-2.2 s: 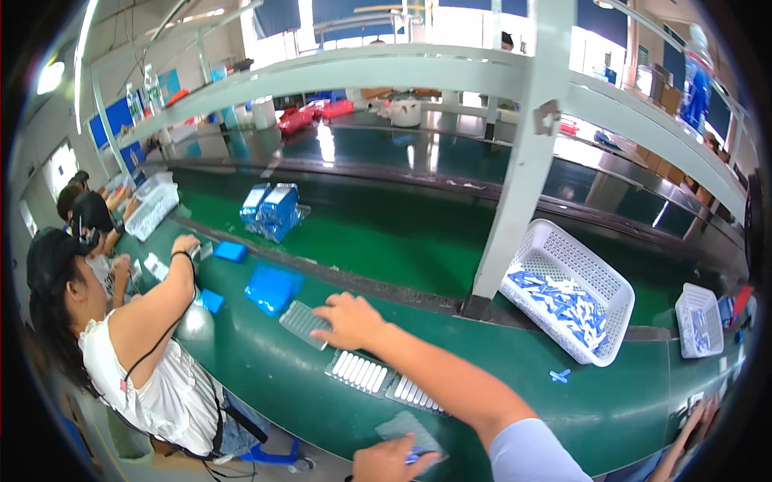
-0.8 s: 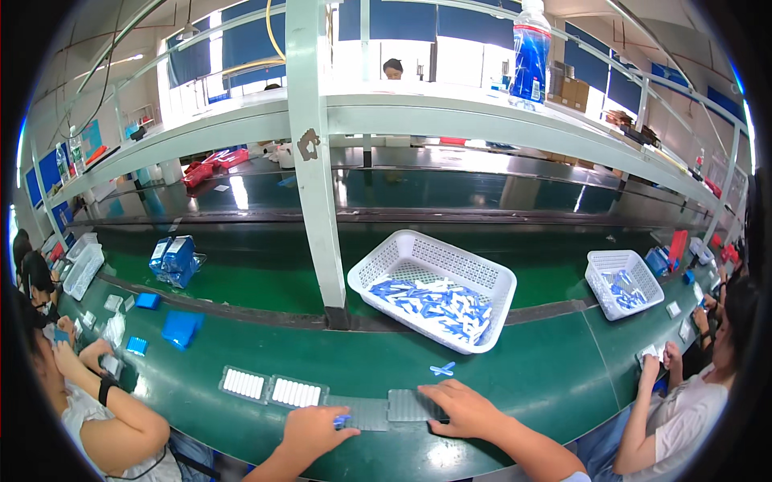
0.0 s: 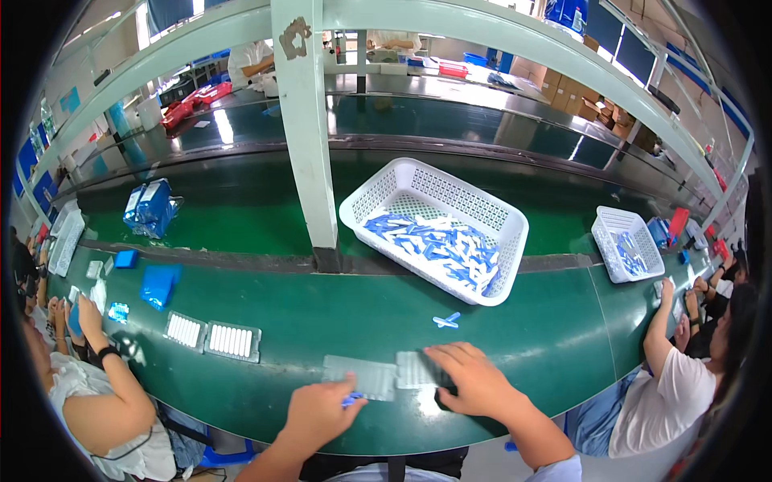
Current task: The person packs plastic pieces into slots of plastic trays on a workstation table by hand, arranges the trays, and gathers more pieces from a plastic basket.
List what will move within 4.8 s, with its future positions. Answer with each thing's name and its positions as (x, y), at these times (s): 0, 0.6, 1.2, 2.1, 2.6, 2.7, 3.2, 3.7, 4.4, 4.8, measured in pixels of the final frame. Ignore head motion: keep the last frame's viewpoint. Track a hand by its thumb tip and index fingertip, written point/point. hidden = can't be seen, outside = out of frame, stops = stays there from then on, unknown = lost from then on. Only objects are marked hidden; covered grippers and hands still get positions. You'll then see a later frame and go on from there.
clear plastic slotted tray: (359, 377) (385, 385) (382, 375) stops
clear plastic slotted tray: (428, 369) (458, 366) stops
bunch of blue and white plastic pieces: (351, 399) (345, 403) (353, 416) (324, 399) (343, 409) (331, 406) (331, 405) (325, 400) (346, 405) (350, 393)
left hand: (368, 404)/(357, 383) (358, 406)/(376, 390) (367, 417)/(380, 391) (338, 396)/(349, 388) (361, 409)/(370, 407) (349, 403)/(356, 401) (350, 403)/(358, 401) (342, 396)/(350, 394) (363, 402)/(375, 398) (369, 390)/(355, 382)
right hand: (441, 391)/(432, 353) (415, 408)/(412, 373) (376, 409)/(371, 403) (385, 418)/(377, 400) (385, 384)/(382, 373) (390, 366)/(390, 363) (375, 386)/(364, 367) (392, 385)/(393, 382) (371, 392)/(369, 383) (395, 362)/(398, 363)

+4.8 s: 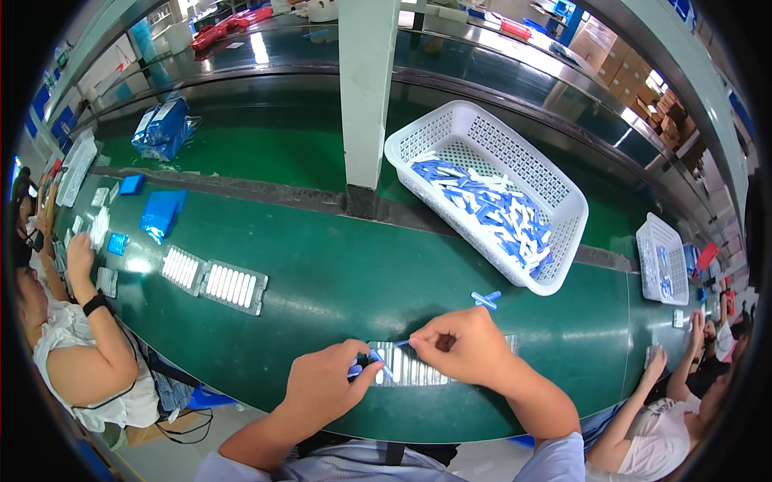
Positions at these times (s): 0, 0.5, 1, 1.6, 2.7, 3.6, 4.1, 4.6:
bunch of blue and white plastic pieces: (358, 366) (361, 359) (346, 353) (335, 355) (358, 385) (358, 378) (350, 374) (364, 381)
left hand: (380, 367)/(365, 355) (388, 364)/(370, 345) (373, 353)/(364, 346) (362, 361)/(375, 340) (378, 394)/(392, 398) (380, 380)/(392, 379) (374, 369)/(382, 365) (389, 382)/(401, 378)
right hand: (418, 341)/(421, 342) (408, 395)/(408, 378) (420, 376)/(415, 358) (417, 363)/(413, 356) (415, 382)/(398, 381) (415, 379)/(414, 373) (429, 379)/(431, 373) (425, 383)/(421, 363)

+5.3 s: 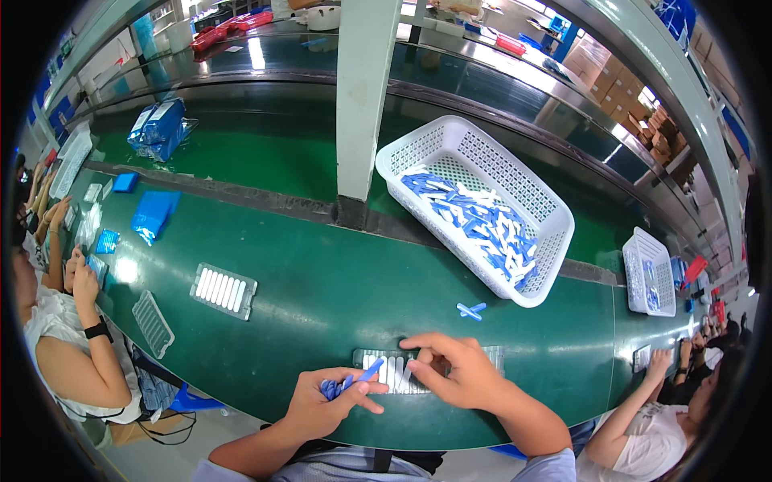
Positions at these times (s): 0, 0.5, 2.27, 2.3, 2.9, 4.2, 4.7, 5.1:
clear plastic slotted tray: (394, 371) (394, 371) (394, 371) (394, 371) (394, 371) (321, 360) stops
bunch of blue and white plastic pieces: (341, 384) (347, 398) (346, 391) (346, 391) (338, 389) (332, 387) (350, 396) (355, 392)
left hand: (366, 382)/(377, 379) (352, 391)/(370, 369) (365, 404)/(383, 387) (363, 404)/(383, 388) (354, 405)/(373, 386) (350, 401)/(361, 359) (365, 403)/(386, 377) (370, 398)/(386, 386)
right hand: (413, 369)/(407, 347) (431, 370)/(431, 369) (451, 355)/(451, 358) (449, 361)/(449, 362) (422, 387)/(421, 372) (369, 376)/(368, 338) (388, 407)/(380, 397) (442, 381)/(445, 344)

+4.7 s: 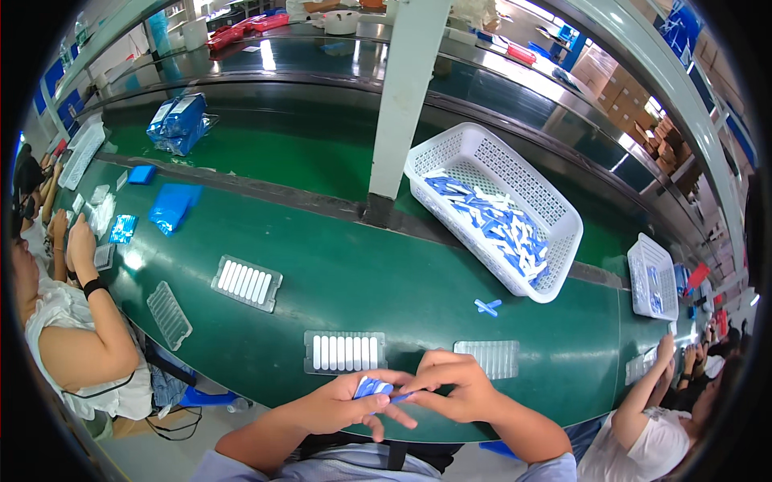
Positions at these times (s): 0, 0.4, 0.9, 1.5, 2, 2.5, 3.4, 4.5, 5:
clear plastic slotted tray: (486, 359) (480, 360) (430, 377) (432, 375) (432, 375) (432, 375) (423, 375) (434, 377) (434, 377)
bunch of blue and white plastic pieces: (373, 388) (377, 385) (385, 380) (369, 379) (370, 381) (369, 379) (342, 367) (336, 367) (388, 409)
blue and white plastic piece: hidden hidden hidden hidden hidden hidden (404, 378) (409, 379) (455, 364)
left hand: (388, 394)/(407, 370) (393, 390)/(407, 379) (401, 383)/(413, 374) (386, 380)/(399, 375) (387, 382)/(399, 374) (386, 378)/(397, 375) (358, 365)/(367, 357) (350, 365)/(358, 362) (385, 417)/(410, 381)
right hand: (412, 397)/(405, 388) (462, 373)/(466, 336) (435, 391)/(439, 360) (444, 363)/(437, 361) (428, 368)/(424, 369) (426, 365)/(424, 365) (411, 373)/(414, 335) (401, 354)/(408, 345) (452, 369)/(452, 359)

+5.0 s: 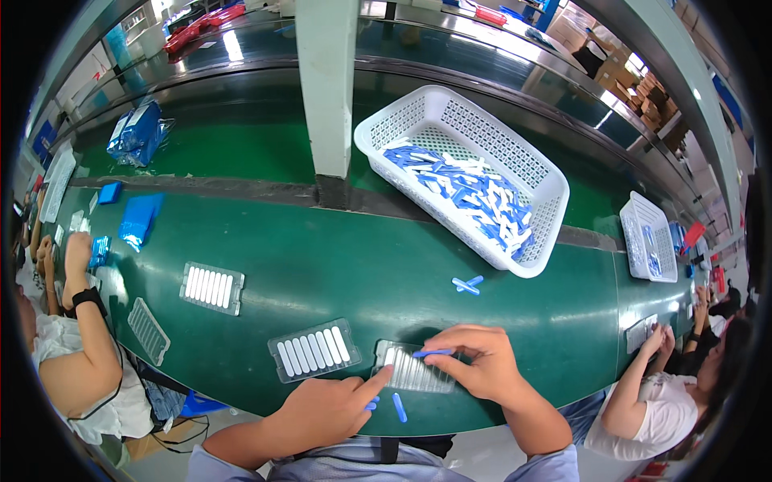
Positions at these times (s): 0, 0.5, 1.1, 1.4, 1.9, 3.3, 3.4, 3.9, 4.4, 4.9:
bunch of blue and white plastic pieces: (370, 404) (366, 403) (338, 386) (341, 389) (328, 393) (360, 393) (356, 392) (333, 394) (345, 403) (338, 396)
blue and white plastic piece: (434, 353) (429, 351) (401, 364) hidden hidden hidden hidden hidden hidden hidden
left hand: (369, 412)/(390, 372) (363, 412)/(388, 371) (349, 389)/(361, 379) (353, 390)/(365, 379) (339, 393)/(351, 381) (373, 398)/(390, 382) (372, 394)/(390, 381) (345, 386)/(370, 371) (355, 405)/(384, 390) (353, 415)/(378, 384)
right hand: (431, 359)/(430, 348) (430, 358)/(428, 345) (413, 382)/(401, 370) (393, 411)/(396, 368) (406, 424)/(414, 413) (392, 390)/(400, 383) (415, 387)/(420, 382) (415, 362)/(407, 340) (413, 375)/(407, 345) (414, 390)/(418, 378)

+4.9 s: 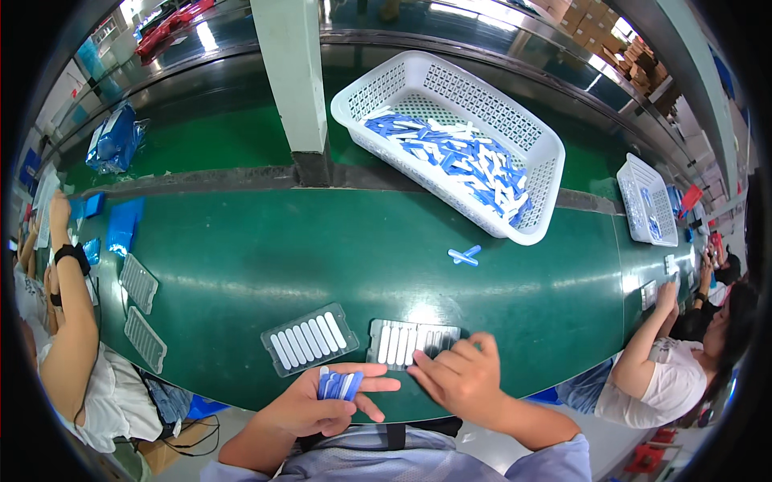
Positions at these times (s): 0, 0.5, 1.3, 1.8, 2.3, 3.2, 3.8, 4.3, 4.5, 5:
bunch of blue and white plastic pieces: (339, 386) (380, 403) (375, 401) (368, 398) (370, 395) (362, 383) (370, 377) (372, 378) (371, 375) (381, 379)
blue and white plastic piece: hidden hidden hidden (395, 400) (394, 395) (446, 356) hidden hidden hidden hidden
left hand: (356, 404)/(379, 368) (394, 413)/(421, 392) (392, 414)/(411, 369) (386, 410)/(411, 387) (394, 397)/(413, 375) (377, 389)/(400, 364) (386, 382)/(409, 366) (387, 389)/(407, 377) (382, 383)/(406, 374) (396, 393)/(415, 388)
right hand: (417, 371)/(421, 359) (412, 396)/(413, 380) (402, 407)/(399, 395) (410, 393)/(407, 386) (406, 401)/(408, 393) (460, 355)/(459, 351) (436, 346)/(430, 319) (438, 353)/(433, 307) (440, 351)/(438, 307) (457, 349)/(455, 345)

